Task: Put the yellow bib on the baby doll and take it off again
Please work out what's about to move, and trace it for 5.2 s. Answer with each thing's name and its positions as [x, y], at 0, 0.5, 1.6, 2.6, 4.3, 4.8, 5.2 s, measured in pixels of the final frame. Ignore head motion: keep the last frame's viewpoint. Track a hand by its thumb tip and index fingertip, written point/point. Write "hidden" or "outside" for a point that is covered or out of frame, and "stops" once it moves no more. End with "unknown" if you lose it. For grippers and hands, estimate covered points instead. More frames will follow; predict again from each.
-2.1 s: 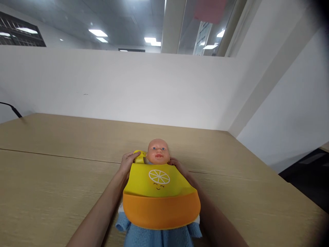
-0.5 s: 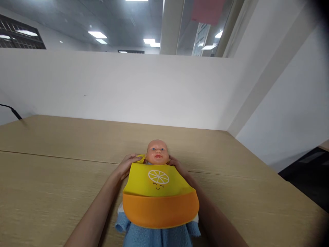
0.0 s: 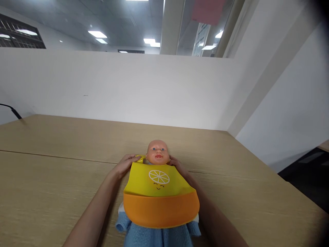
yellow bib with orange pocket: [160, 192] [161, 192] [161, 192] [163, 194] [159, 187] [158, 186] [157, 184]
left hand: [142, 158]/[142, 161] [143, 158]/[142, 162] [142, 161]/[141, 159] [141, 162]/[147, 158] [138, 166]/[141, 160] [137, 164]/[141, 162] [134, 170]/[132, 162]
right hand: [168, 164]/[161, 156] [168, 164]/[161, 156] [168, 164]/[162, 157] [172, 164]/[169, 165] [177, 175]/[174, 167] [178, 174]/[173, 168] [179, 172]/[177, 164]

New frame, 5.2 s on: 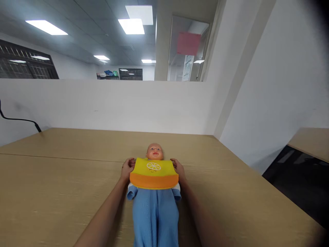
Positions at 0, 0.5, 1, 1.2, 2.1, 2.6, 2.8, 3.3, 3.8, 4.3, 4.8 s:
baby doll in blue overalls: [155, 194] [155, 194] [153, 196] [153, 196] [154, 195] [154, 197] [153, 195] [153, 194] [152, 200] stops
left hand: [137, 165]/[135, 159] [129, 183]/[131, 180] [130, 191]/[129, 179] [132, 191]/[132, 180] [132, 190]/[132, 183] [129, 195]/[128, 187] [125, 199]/[127, 193] outside/[130, 246] outside outside outside
right hand: [170, 165]/[169, 160] [177, 190]/[174, 186] [175, 193]/[175, 193] [174, 192]/[175, 191] [174, 192]/[174, 195] [174, 193]/[175, 192] [178, 192]/[175, 190] [180, 194]/[177, 191] [179, 195]/[177, 192] [179, 197]/[176, 194] [179, 198]/[176, 196]

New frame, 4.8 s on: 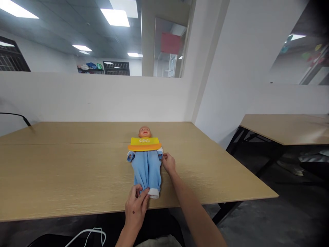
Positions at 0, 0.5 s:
left hand: [147, 193]/[149, 189] [129, 177]/[133, 183]

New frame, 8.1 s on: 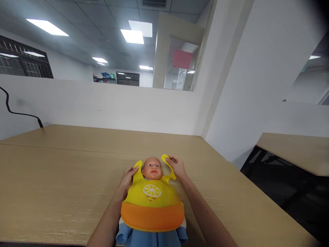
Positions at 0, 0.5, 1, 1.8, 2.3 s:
yellow bib with orange pocket: [153, 199] [152, 199] [161, 187] [196, 168] [193, 184]
right hand: [166, 158]/[166, 157] [138, 167]/[137, 167] [171, 144]/[171, 143] [192, 132]/[193, 132] [204, 161]/[205, 161]

